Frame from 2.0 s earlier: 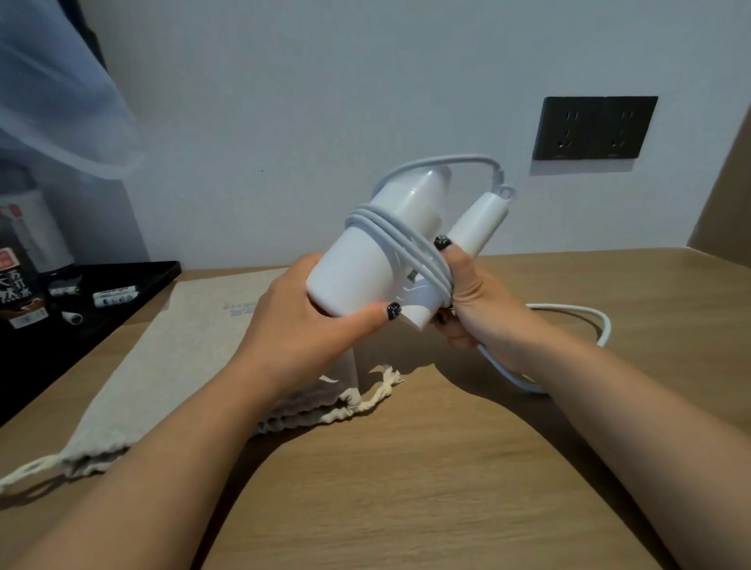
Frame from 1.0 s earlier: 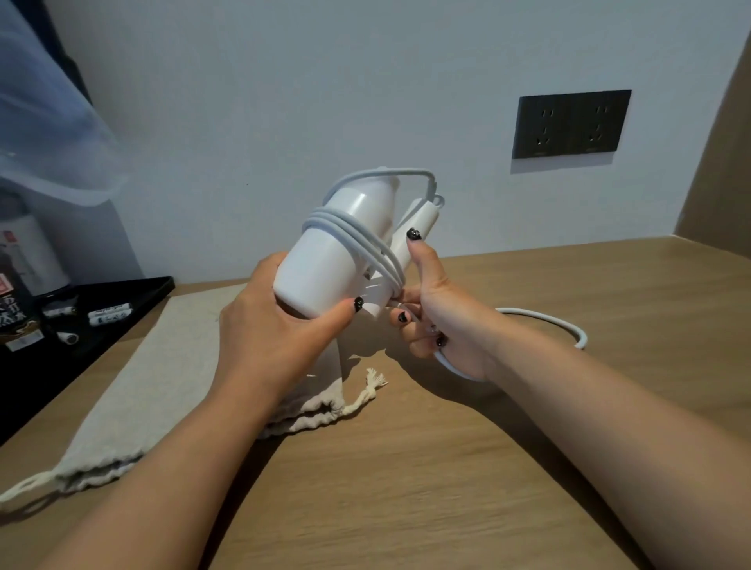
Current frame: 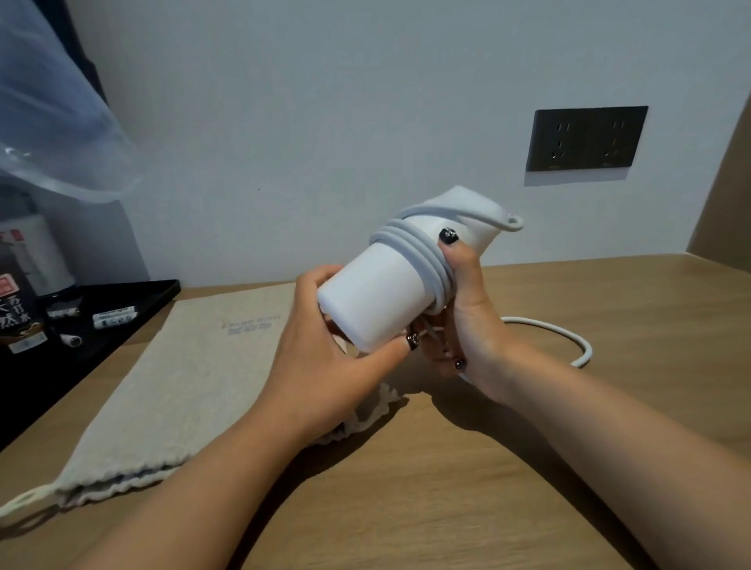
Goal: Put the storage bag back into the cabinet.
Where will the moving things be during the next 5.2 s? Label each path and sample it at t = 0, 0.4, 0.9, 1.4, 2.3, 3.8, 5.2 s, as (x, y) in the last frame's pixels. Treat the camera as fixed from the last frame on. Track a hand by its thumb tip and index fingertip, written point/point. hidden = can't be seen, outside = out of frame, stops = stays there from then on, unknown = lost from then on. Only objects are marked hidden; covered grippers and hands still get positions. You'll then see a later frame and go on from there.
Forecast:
white hair dryer with cord: (413, 261) (419, 271) (407, 259) (391, 249) (392, 279) (384, 272) (362, 272)
left hand: (413, 346)/(357, 269) (368, 309)/(401, 333) (386, 320)/(374, 298) (395, 324)/(331, 293) (398, 365)/(367, 315) (346, 329)/(325, 251) (335, 341)/(349, 314)
right hand: (434, 241)/(395, 294) (436, 281)/(400, 290) (439, 278)/(404, 302) (412, 262)/(378, 289) (417, 254)/(406, 308) (410, 254)/(389, 313) (434, 240)/(406, 312)

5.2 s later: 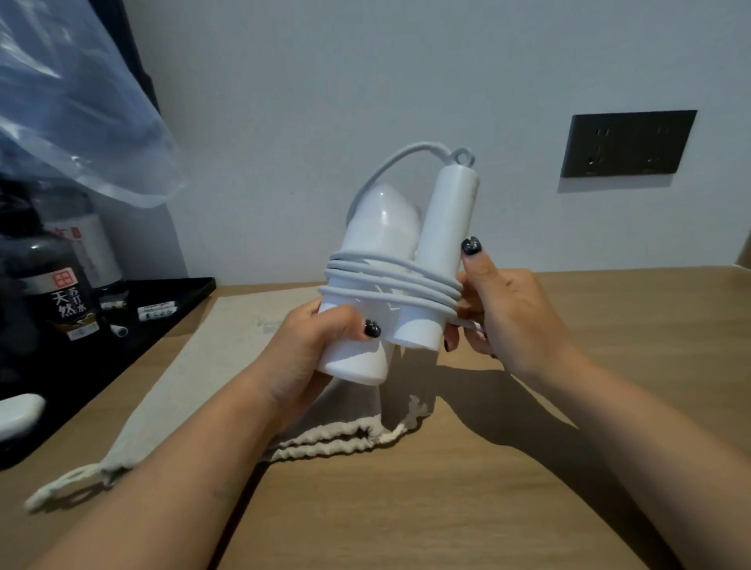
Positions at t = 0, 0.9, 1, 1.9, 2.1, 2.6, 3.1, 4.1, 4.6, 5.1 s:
white hair dryer with cord: (393, 276) (389, 281) (386, 278) (326, 260) (340, 263) (374, 275) (379, 276) (411, 280) (423, 280) (423, 280)
left hand: (366, 342)/(379, 316) (398, 333)/(360, 287) (397, 329)/(355, 280) (347, 296)/(307, 281) (355, 301)/(311, 279) (386, 323)/(336, 279) (397, 328)/(339, 275) (422, 363)/(378, 279) (432, 362)/(385, 260) (423, 360)/(379, 252)
right hand: (466, 246)/(435, 316) (445, 274)/(437, 319) (443, 275)/(431, 310) (448, 279)/(434, 276) (477, 262)/(428, 264) (453, 249)/(433, 260) (459, 257)/(441, 283) (470, 241)/(464, 239) (498, 235)/(468, 257) (494, 221)/(472, 261)

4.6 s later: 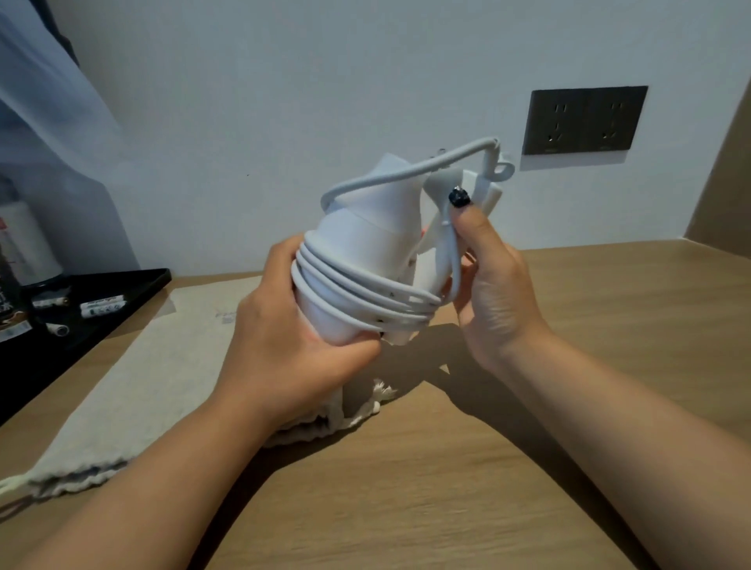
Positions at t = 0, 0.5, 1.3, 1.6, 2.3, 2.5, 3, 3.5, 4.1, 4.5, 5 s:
white hair dryer with cord: (378, 259) (379, 259) (337, 249) (364, 262) (416, 289) (426, 306) (460, 336) (588, 390) outside hidden outside
beige drawstring storage bag: (194, 370) (194, 370) (194, 370) (194, 370) (194, 370) (194, 370) (194, 370) (243, 390) (327, 452) (268, 472) (409, 421)
left hand: (388, 342)/(337, 239) (382, 341)/(331, 230) (356, 295)/(335, 266) (341, 290)/(364, 276) (389, 358)/(359, 273) (397, 388)/(363, 291) (301, 427)/(316, 380) (253, 482)/(268, 429) (358, 461)/(349, 496) (349, 354)/(342, 404) (421, 371)/(410, 400)
right hand: (453, 208)/(424, 233) (448, 194)/(428, 237) (358, 276)/(377, 228) (365, 289)/(392, 244) (437, 300)/(431, 283) (442, 314)/(436, 287) (477, 351)/(463, 306) (641, 382)/(580, 353) outside/(677, 469) unknown

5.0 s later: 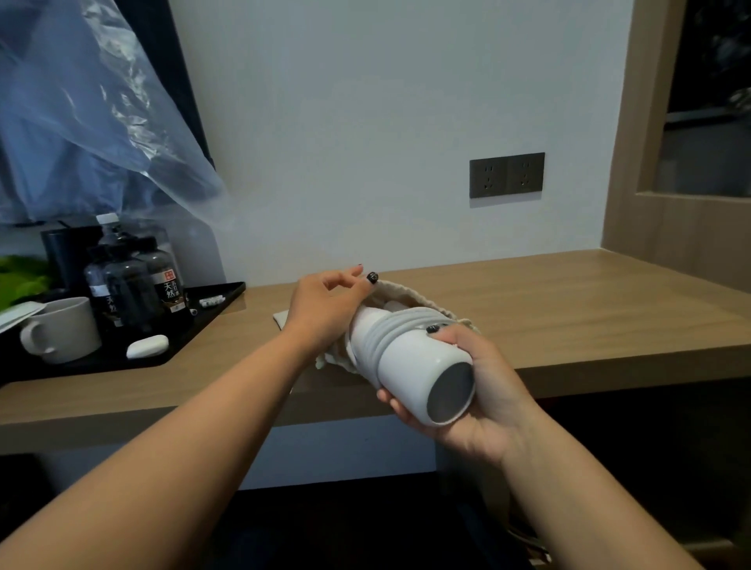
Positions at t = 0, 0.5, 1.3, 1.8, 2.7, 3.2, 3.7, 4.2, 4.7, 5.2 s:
white hair dryer with cord: (408, 355) (393, 328) (360, 303) (373, 305) hidden hidden hidden hidden hidden hidden
beige drawstring storage bag: (373, 306) (357, 318) (339, 297) (343, 291) (366, 278) (362, 280) (352, 278) stops
left hand: (373, 280)/(371, 293) (378, 272)/(376, 288) (345, 299)/(338, 283) (375, 320)/(357, 273) (344, 298)/(324, 261) (352, 307)/(338, 275) (313, 326)/(309, 321) (300, 291)/(300, 314) (293, 281)/(309, 284) (303, 288)/(310, 283)
right hand: (420, 339)/(392, 350) (387, 298)/(376, 310) (355, 283)/(353, 297) (413, 297)/(412, 276) (413, 278)/(403, 261) (402, 295)/(405, 270) (324, 321)/(312, 290) (313, 310)/(303, 298) (314, 305)/(321, 312) (309, 306)/(318, 313)

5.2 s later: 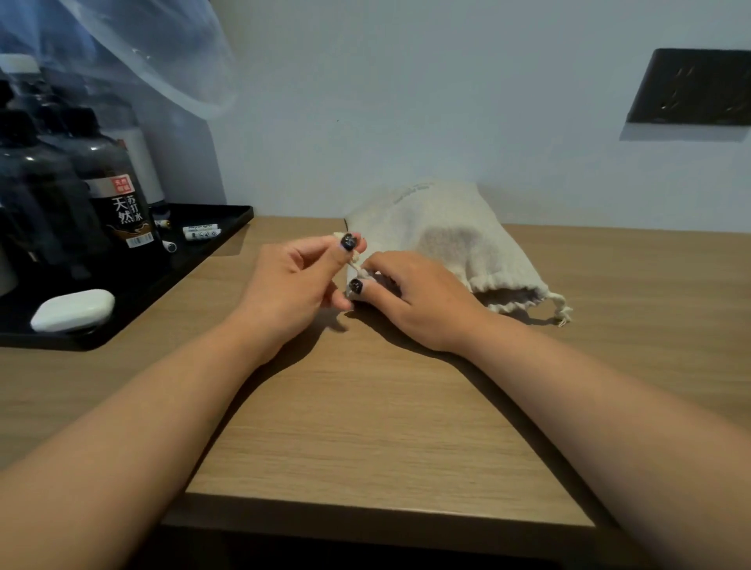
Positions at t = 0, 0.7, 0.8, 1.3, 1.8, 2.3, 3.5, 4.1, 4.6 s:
beige drawstring storage bag: (440, 241) (441, 237) (442, 236) (438, 235) (433, 234) (420, 232) (450, 231) (446, 229) (433, 231)
left hand: (351, 247)/(364, 238) (364, 277)/(351, 285) (365, 274)/(352, 285) (361, 274)/(337, 303) (365, 276)/(339, 310) (358, 273)/(335, 308) (528, 302)/(533, 272) (535, 263)/(521, 279) (517, 263)/(508, 271)
right hand: (356, 279)/(369, 290) (385, 277)/(393, 282) (384, 280)/(396, 288) (382, 286)/(387, 291) (390, 288)/(392, 290) (423, 276)/(425, 283) (549, 287)/(571, 322) (592, 217)/(546, 232) (557, 236)/(551, 279)

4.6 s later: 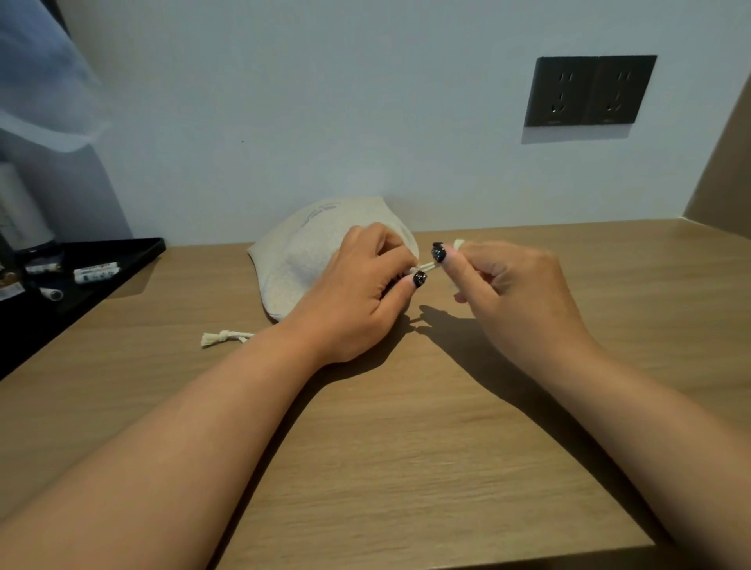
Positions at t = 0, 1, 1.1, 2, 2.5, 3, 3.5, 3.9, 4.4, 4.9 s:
left hand: (417, 276)/(413, 285) (410, 288)/(393, 296) (412, 291)/(393, 299) (428, 284)/(421, 289) (419, 292)/(410, 292) (410, 311)/(398, 312) (384, 324)/(397, 280) (384, 322)/(390, 310) (339, 352)/(340, 284) (290, 335)/(299, 339)
right hand: (446, 247)/(452, 289) (455, 292)/(493, 307) (459, 273)/(499, 293) (437, 260)/(440, 284) (443, 275)/(451, 279) (443, 280)/(448, 318) (481, 294)/(492, 254) (415, 325)/(441, 362) (437, 322)/(428, 308) (312, 349)/(310, 344)

